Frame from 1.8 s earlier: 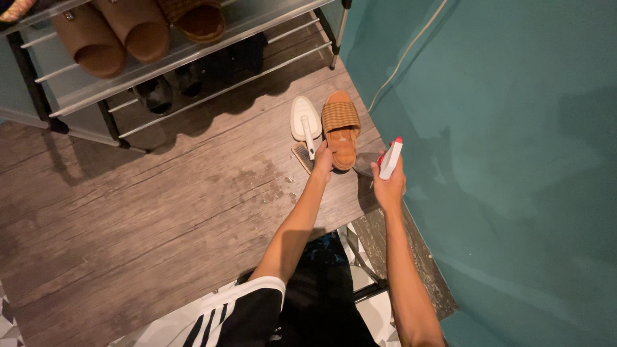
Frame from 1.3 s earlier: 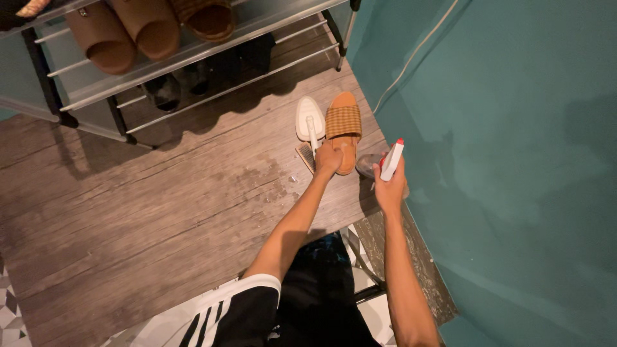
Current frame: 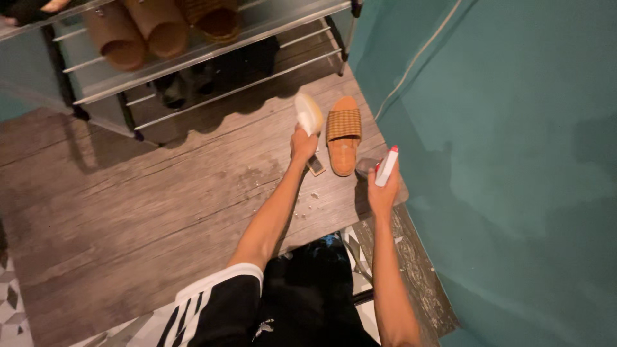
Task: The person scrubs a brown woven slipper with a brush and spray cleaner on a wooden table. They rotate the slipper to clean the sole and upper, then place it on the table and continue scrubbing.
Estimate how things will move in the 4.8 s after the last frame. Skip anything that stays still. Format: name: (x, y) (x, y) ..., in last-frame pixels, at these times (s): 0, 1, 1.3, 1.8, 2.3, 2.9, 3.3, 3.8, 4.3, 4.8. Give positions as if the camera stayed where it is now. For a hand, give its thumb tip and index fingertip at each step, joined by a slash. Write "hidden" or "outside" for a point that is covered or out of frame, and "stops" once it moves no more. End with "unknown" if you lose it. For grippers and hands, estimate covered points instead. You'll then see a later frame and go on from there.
white handled sponge brush: (308, 115) (300, 98) (291, 90) (295, 87) (291, 89) (296, 90) (306, 103) (311, 104) (313, 102) (316, 108)
clear spray bottle with white and red trigger: (380, 170) (275, 182) hidden (261, 171) (165, 215) (290, 165) (388, 139) (384, 149) (376, 150) (397, 191)
left hand: (312, 132)/(303, 124) (298, 127)/(307, 134) (294, 121)/(305, 128) (295, 117)/(306, 124) (293, 121)/(304, 128) (297, 124)/(306, 132) (303, 138)/(309, 141) (309, 140)/(315, 143) (310, 139)/(317, 140) (320, 139)/(334, 140)
right hand: (371, 170)/(390, 153) (355, 117)/(354, 109) (315, 144)/(317, 140) (345, 104)/(344, 98) (328, 128)/(326, 119) (353, 125)/(361, 112) (394, 126)/(418, 107) (393, 137)/(418, 123) (381, 150)/(409, 130) (347, 182)/(344, 172)

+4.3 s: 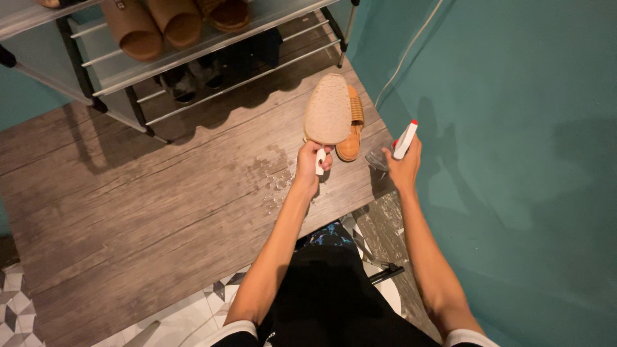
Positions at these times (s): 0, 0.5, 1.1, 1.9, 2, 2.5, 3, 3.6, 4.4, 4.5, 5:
brown woven slipper: (354, 122) (354, 122) (354, 122) (365, 147) (367, 145) (343, 137) (317, 141) (321, 108) (335, 101) (332, 105) (312, 95)
white handled sponge brush: (328, 112) (327, 116) (357, 147) (373, 178) (374, 177) (373, 167) (366, 117) (341, 117) (355, 116) (365, 93) (342, 110)
clear spray bottle with white and red trigger: (394, 149) (473, 199) stops
left hand: (319, 146)/(326, 146) (327, 145)/(340, 145) (338, 172)/(347, 163) (337, 147)/(344, 148) (335, 144)/(342, 144) (311, 142)/(317, 137) (294, 136)/(303, 115) (264, 111)/(302, 84) (274, 112)/(313, 81) (280, 115)/(310, 82) (288, 107)/(305, 82)
right hand: (384, 151)/(410, 131) (356, 184)/(352, 174) (353, 186)/(345, 179) (365, 218)/(361, 210) (367, 218)/(361, 210) (365, 212)/(363, 201) (374, 165)/(369, 156) (359, 167)/(358, 153) (368, 165)/(363, 158) (377, 147)/(372, 141) (372, 154)/(370, 135)

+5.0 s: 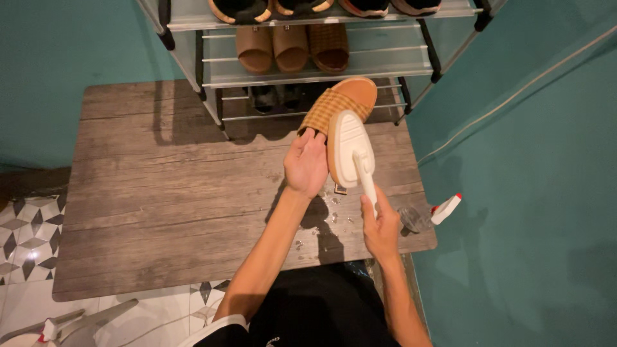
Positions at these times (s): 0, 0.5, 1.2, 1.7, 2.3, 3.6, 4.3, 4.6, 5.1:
brown woven slipper: (325, 118) (310, 117) (290, 125) (288, 132) (272, 130) (252, 135) (259, 141) (271, 140) (274, 138)
white handled sponge brush: (351, 150) (341, 134) (325, 151) (326, 114) (324, 122) (298, 136) (298, 130) (329, 111) (306, 122)
left hand: (306, 131)/(327, 117) (298, 134)/(317, 112) (269, 140)/(298, 118) (275, 148)/(298, 133) (275, 148)/(291, 127) (300, 171)/(293, 152) (293, 170)/(291, 128) (251, 159)/(286, 129) (224, 144)/(289, 118)
right hand: (364, 196)/(368, 179) (359, 182)/(362, 163) (348, 189)/(350, 170) (344, 162)/(345, 143) (352, 162)/(353, 144) (339, 148)/(341, 133) (336, 154)/(338, 138) (354, 140)/(360, 128) (331, 154)/(334, 140)

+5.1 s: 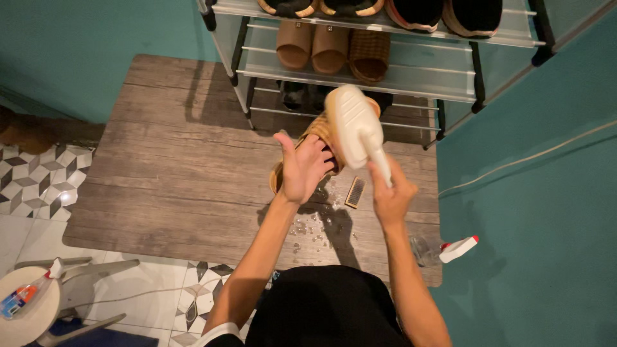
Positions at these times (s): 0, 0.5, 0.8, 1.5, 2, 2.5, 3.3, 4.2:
brown woven slipper: (321, 138) (327, 121) (326, 127) (323, 131) (321, 128) (305, 119) (310, 121) (300, 140)
white handled sponge brush: (354, 128) (335, 148) (370, 116) (366, 114) (357, 125) (334, 154) (347, 134) (334, 145)
left hand: (274, 133)/(339, 121) (255, 133)/(323, 114) (253, 133)/(323, 116) (251, 133)/(314, 119) (251, 133)/(316, 117) (239, 130)/(301, 107) (266, 132)/(312, 111) (282, 145)/(321, 122)
right hand: (372, 165)/(377, 151) (357, 181)/(363, 166) (383, 155)/(390, 143) (373, 157)/(377, 149) (362, 164)/(361, 163) (349, 186)/(349, 172) (368, 167)/(371, 156) (355, 180)/(357, 172)

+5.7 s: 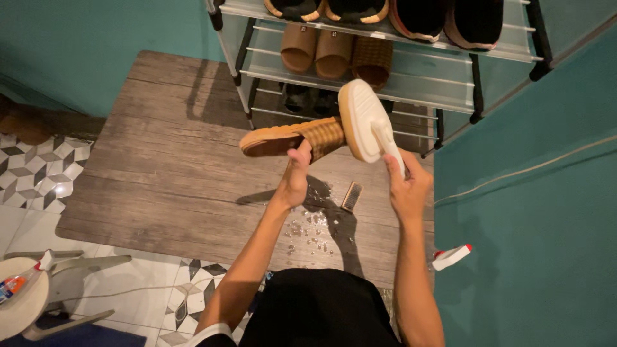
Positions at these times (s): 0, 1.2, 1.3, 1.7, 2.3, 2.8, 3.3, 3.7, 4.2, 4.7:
brown woven slipper: (308, 137) (314, 120) (321, 128) (316, 122) (343, 132) (354, 137) (375, 150) (362, 145) (333, 135) (334, 124)
white handled sponge brush: (365, 122) (344, 149) (366, 128) (334, 161) (387, 146) (404, 151) (427, 161) (417, 153) (392, 160) (352, 180)
left hand: (289, 151)/(329, 128) (245, 127)/(314, 105) (248, 127)/(319, 109) (249, 123)/(312, 114) (283, 127)/(341, 116) (301, 131)/(355, 122) (312, 153)/(343, 150) (330, 164)/(353, 163) (315, 148)/(338, 141) (313, 143)/(334, 138)
right hand: (388, 154)/(390, 146) (362, 178)/(364, 170) (379, 164)/(379, 159) (344, 196)/(342, 193) (367, 179)/(364, 178) (351, 188)/(366, 185) (373, 187)/(389, 188) (365, 187)/(380, 187) (403, 194)/(389, 208) (376, 206)/(366, 219)

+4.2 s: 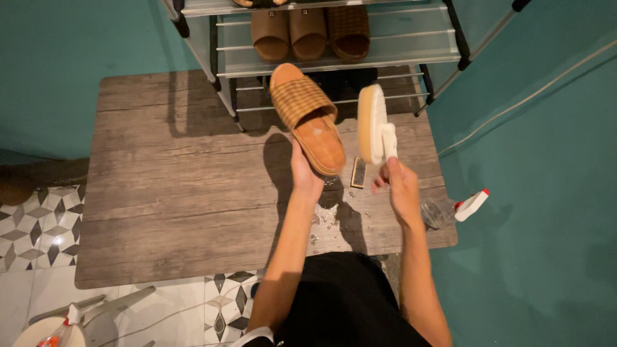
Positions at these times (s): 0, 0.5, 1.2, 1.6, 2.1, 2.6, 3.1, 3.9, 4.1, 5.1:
brown woven slipper: (308, 119) (305, 107) (297, 106) (321, 106) (324, 102) (308, 96) (329, 105) (325, 104) (326, 105) (341, 103)
white handled sponge brush: (374, 126) (340, 158) (337, 173) (337, 143) (341, 139) (341, 160) (343, 129) (342, 139) (339, 131) (353, 135)
left hand: (294, 137)/(315, 123) (291, 132)/(310, 121) (281, 129)/(301, 117) (303, 132)/(324, 121) (306, 130)/(325, 115) (291, 119)/(315, 108) (313, 132)/(334, 120) (306, 131)/(328, 117) (307, 127)/(335, 117) (318, 129)/(337, 115)
right hand: (394, 158)/(384, 176) (371, 178)/(364, 194) (364, 192)/(364, 202) (358, 160)/(357, 168) (360, 154)/(358, 164) (364, 187)/(360, 194) (357, 145)/(353, 153) (359, 156)/(356, 163) (356, 147)/(353, 158) (365, 155)/(360, 153)

